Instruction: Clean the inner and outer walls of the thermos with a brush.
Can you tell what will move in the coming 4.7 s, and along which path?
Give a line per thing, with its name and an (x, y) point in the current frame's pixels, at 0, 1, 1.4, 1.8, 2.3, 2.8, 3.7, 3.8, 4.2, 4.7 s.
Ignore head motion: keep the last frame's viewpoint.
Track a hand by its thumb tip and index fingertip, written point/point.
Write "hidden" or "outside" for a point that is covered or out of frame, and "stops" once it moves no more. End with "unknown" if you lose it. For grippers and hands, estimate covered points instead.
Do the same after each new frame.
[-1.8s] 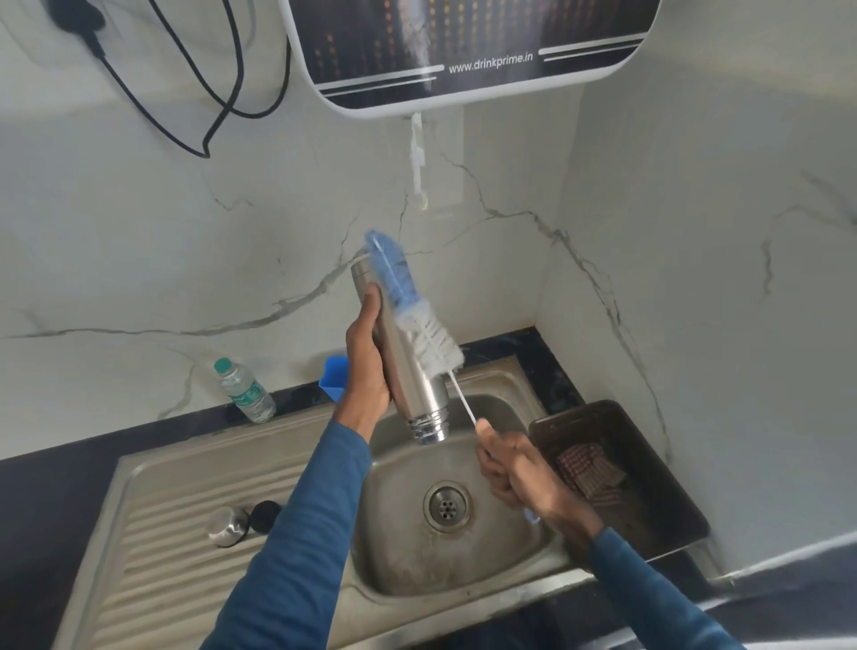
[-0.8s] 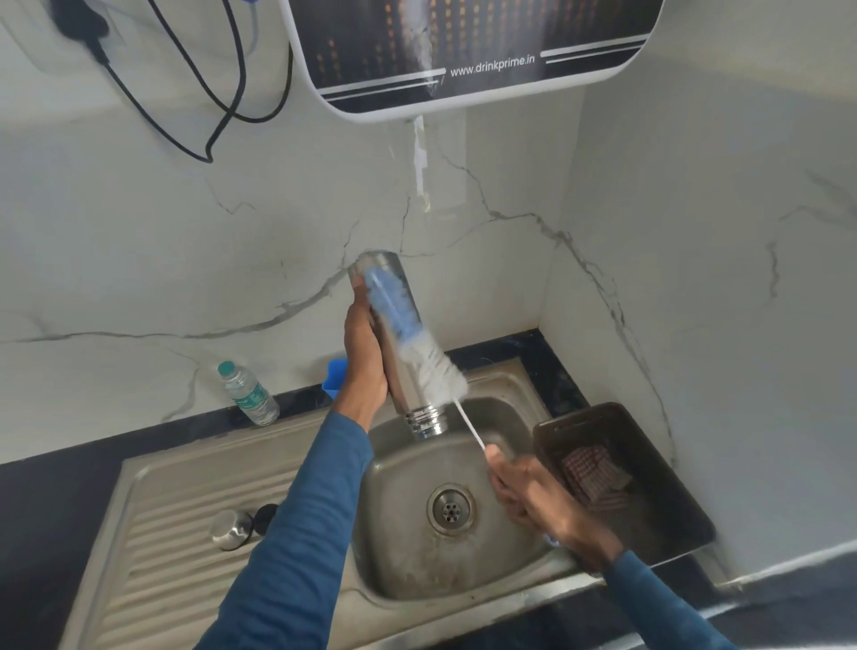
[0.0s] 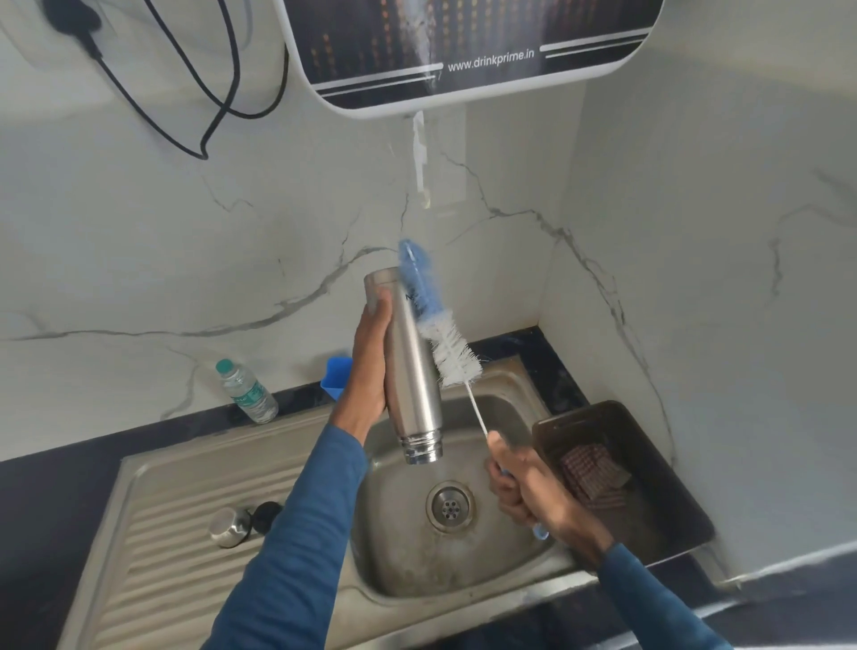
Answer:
stainless steel thermos: (407, 367) (413, 389) (417, 356) (428, 358) (431, 359) (433, 361) (446, 369) (445, 367) (437, 360) (432, 366)
blue and white bottle brush: (458, 363) (470, 331) (481, 344) (484, 339) (477, 327) (478, 336) (472, 334) (472, 339) (488, 344) (489, 366)
left hand: (398, 289)/(414, 299) (459, 375)/(441, 330) (450, 374)/(437, 316) (459, 381)/(446, 318) (465, 383)/(449, 318) (465, 385)/(447, 322) (474, 390)/(453, 340) (468, 385)/(447, 340) (469, 384)/(452, 318) (457, 386)/(442, 325)
right hand: (491, 433)/(518, 478) (526, 388)/(543, 449) (529, 401)/(564, 447) (535, 400)/(538, 446) (523, 390)/(514, 412) (530, 391)/(540, 443) (517, 391)/(526, 441) (518, 394)/(530, 446) (529, 402)/(535, 457) (533, 419)/(544, 476)

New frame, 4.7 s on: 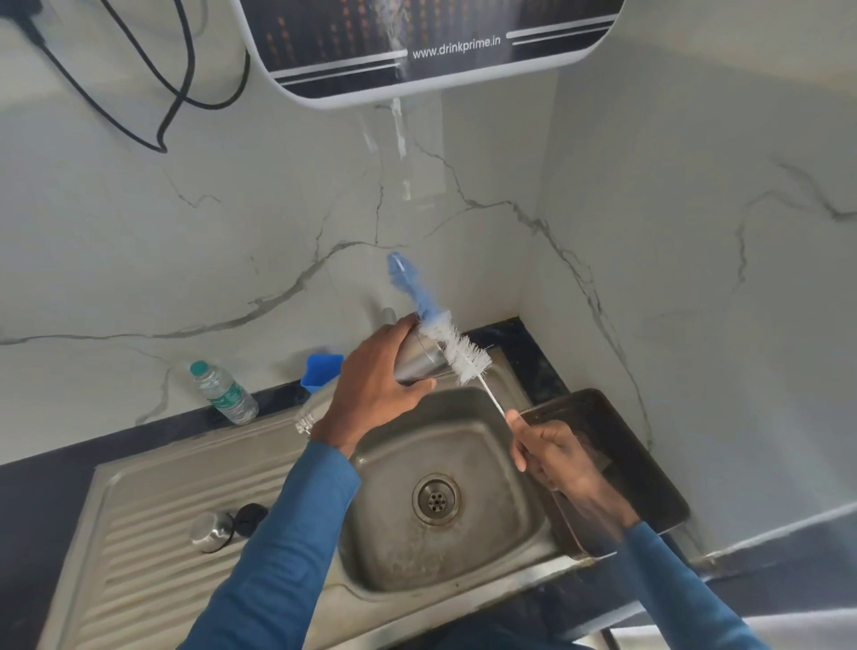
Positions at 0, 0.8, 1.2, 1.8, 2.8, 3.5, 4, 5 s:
stainless steel thermos: (410, 362) (418, 362) (415, 393) (414, 403) (390, 392) (391, 366) (411, 377) (447, 417)
blue and white bottle brush: (467, 359) (474, 345) (462, 329) (454, 339) (438, 326) (504, 324) (496, 301) (514, 301)
left hand: (436, 381)/(419, 320) (449, 385)/(435, 320) (436, 370)/(428, 331) (401, 316)/(432, 322) (434, 347)/(423, 328) (354, 301)/(365, 306) (351, 341)/(364, 335) (468, 409)/(464, 396)
right hand: (511, 411)/(523, 466) (520, 398)/(531, 454) (499, 388)/(513, 448) (486, 403)/(512, 462) (494, 371)/(524, 432) (499, 406)/(495, 433) (467, 415)/(475, 380) (536, 369)/(507, 381)

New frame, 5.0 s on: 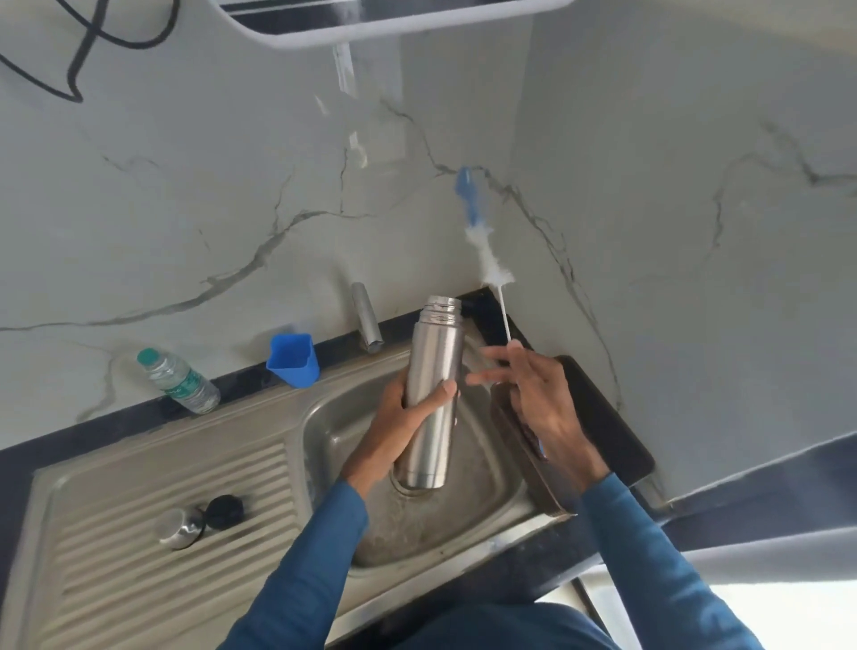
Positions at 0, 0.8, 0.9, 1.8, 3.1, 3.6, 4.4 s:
stainless steel thermos: (431, 394) (382, 420) (368, 413) (373, 415) (364, 411) (366, 414) (378, 427)
blue and white bottle brush: (495, 272) (422, 333) (413, 340) (408, 345) (402, 369) (402, 367) (396, 327)
left hand: (453, 386)/(447, 372) (394, 394)/(398, 398) (381, 388)/(385, 388) (387, 387)/(374, 369) (369, 378)/(369, 370) (358, 378)/(380, 390) (384, 391)/(402, 402)
right hand: (519, 341)/(489, 354) (448, 397)/(460, 442) (440, 404)/(453, 450) (434, 404)/(450, 453) (434, 427)/(449, 475) (429, 429)/(446, 474) (430, 388)/(449, 434)

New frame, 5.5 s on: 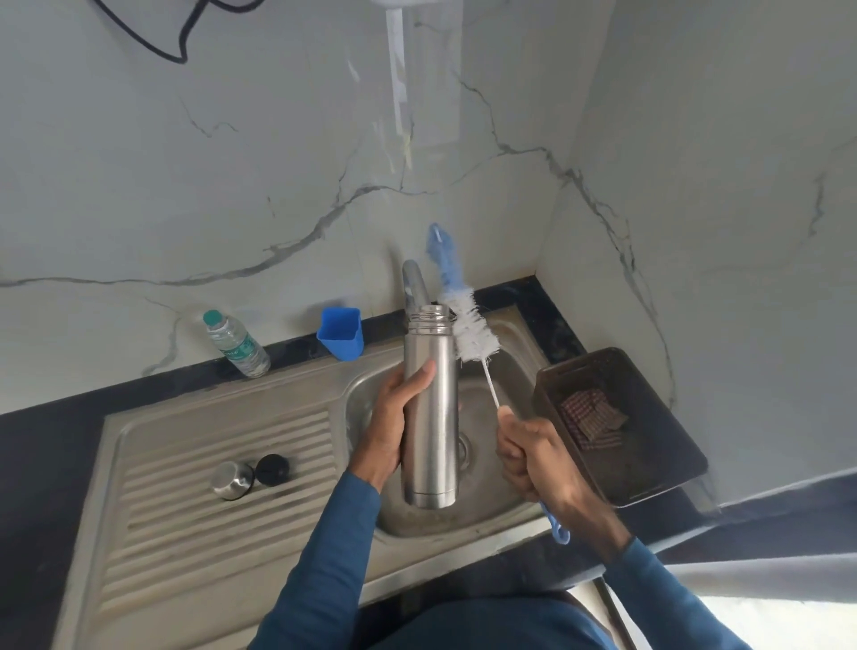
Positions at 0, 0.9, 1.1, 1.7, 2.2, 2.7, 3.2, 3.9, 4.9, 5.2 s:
stainless steel thermos: (430, 407) (435, 405) (436, 410) (428, 409) (421, 421) (374, 410) (450, 395) (310, 401) (267, 430) (271, 435)
blue and white bottle brush: (475, 339) (472, 345) (476, 326) (465, 317) (461, 329) (432, 357) (438, 296) (353, 303) (321, 346) (323, 347)
left hand: (439, 365)/(444, 371) (435, 356)/(447, 368) (422, 358)/(459, 364) (413, 351)/(457, 367) (397, 359)/(449, 366) (335, 375)/(367, 367) (441, 443)/(393, 378) (347, 432)/(313, 397) (304, 461)/(285, 417) (306, 469)/(288, 425)
right hand: (502, 406)/(528, 450) (501, 408)/(527, 447) (502, 387)/(525, 425) (491, 378)/(514, 417) (489, 391)/(512, 436) (411, 450)/(438, 433) (446, 408)/(476, 368) (363, 378)/(364, 381) (330, 424)/(323, 431) (334, 425)/(328, 432)

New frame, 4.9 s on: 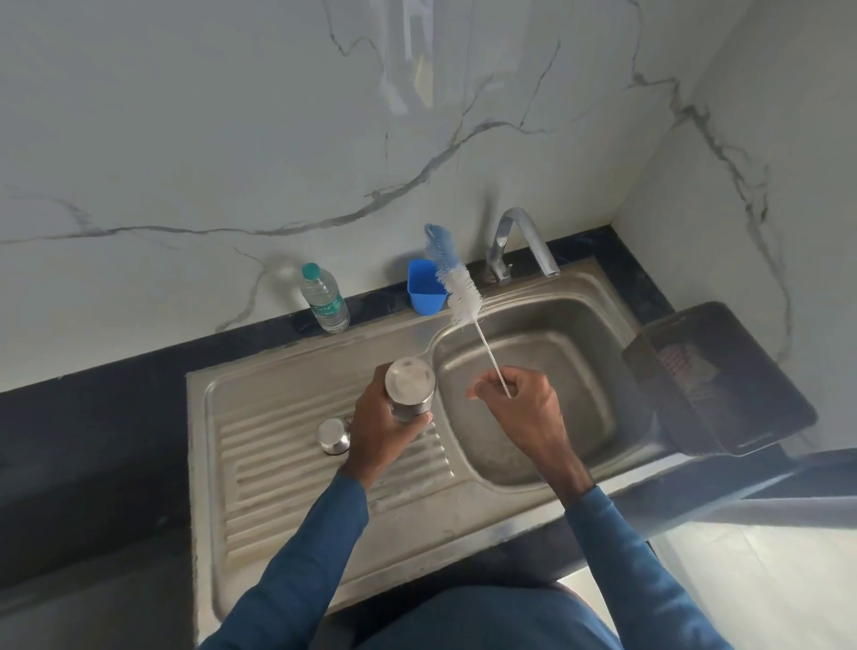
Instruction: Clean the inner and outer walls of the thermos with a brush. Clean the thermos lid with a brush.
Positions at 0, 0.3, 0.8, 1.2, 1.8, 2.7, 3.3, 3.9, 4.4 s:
blue and white bottle brush: (465, 303) (468, 304) (465, 308) (456, 314) (460, 313) (522, 288) (577, 278) (590, 270) (592, 249)
black thermos lid: hidden hidden hidden hidden (382, 421) (463, 322) (529, 274) (543, 257) (572, 272)
left hand: (430, 419)/(406, 375) (431, 426)/(409, 383) (434, 430)/(407, 380) (387, 452)/(382, 427) (379, 438)/(377, 415) (460, 309)/(458, 303) (519, 266)/(527, 263) (544, 246)/(532, 245) (574, 261)/(567, 247)
right hand: (481, 384)/(474, 390) (486, 385)/(479, 392) (487, 385)/(478, 392) (478, 392)/(473, 400) (480, 391)/(473, 397) (566, 355)/(542, 364) (623, 347)/(607, 366) (631, 338)/(618, 354) (629, 317)/(615, 334)

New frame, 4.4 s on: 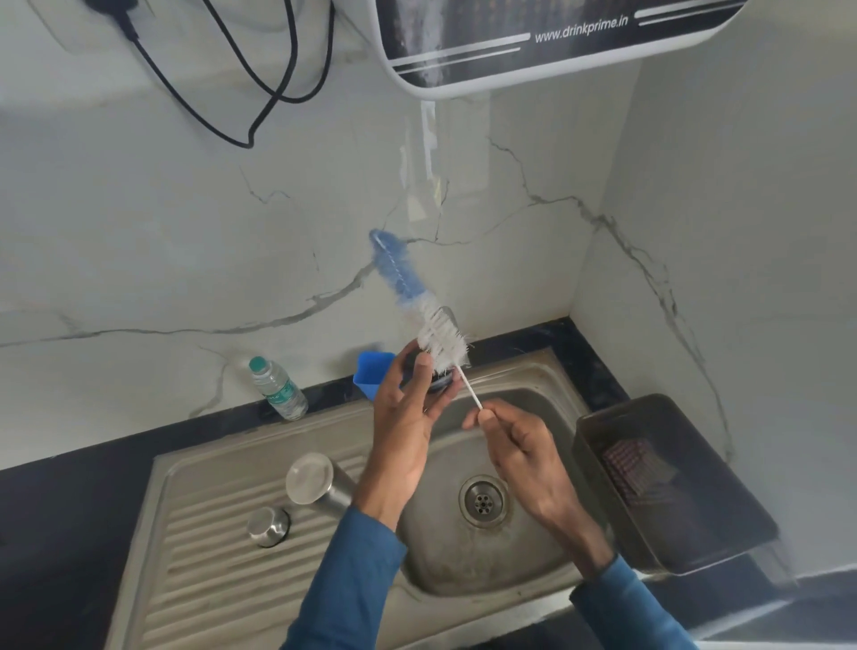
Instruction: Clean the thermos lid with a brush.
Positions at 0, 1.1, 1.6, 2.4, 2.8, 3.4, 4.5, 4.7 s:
blue and white bottle brush: (447, 347) (466, 379) (468, 361) (466, 371) (446, 377) (459, 358) (458, 365) (464, 383)
black thermos lid: (428, 369) (426, 373) (438, 378) (423, 365) (404, 370) (428, 376) (428, 388) (424, 382)
left hand: (425, 359)/(431, 346) (415, 366)/(421, 351) (434, 370)/(443, 356) (410, 366)/(424, 357) (385, 361)/(413, 350) (408, 358)/(436, 356) (432, 362)/(442, 367) (419, 366)/(435, 358)
right hand: (488, 411)/(471, 427) (506, 448)/(492, 464) (501, 432)/(485, 447) (501, 441)/(485, 457) (487, 447)/(472, 465) (493, 432)/(475, 448) (495, 442)/(480, 460) (499, 458)/(486, 477)

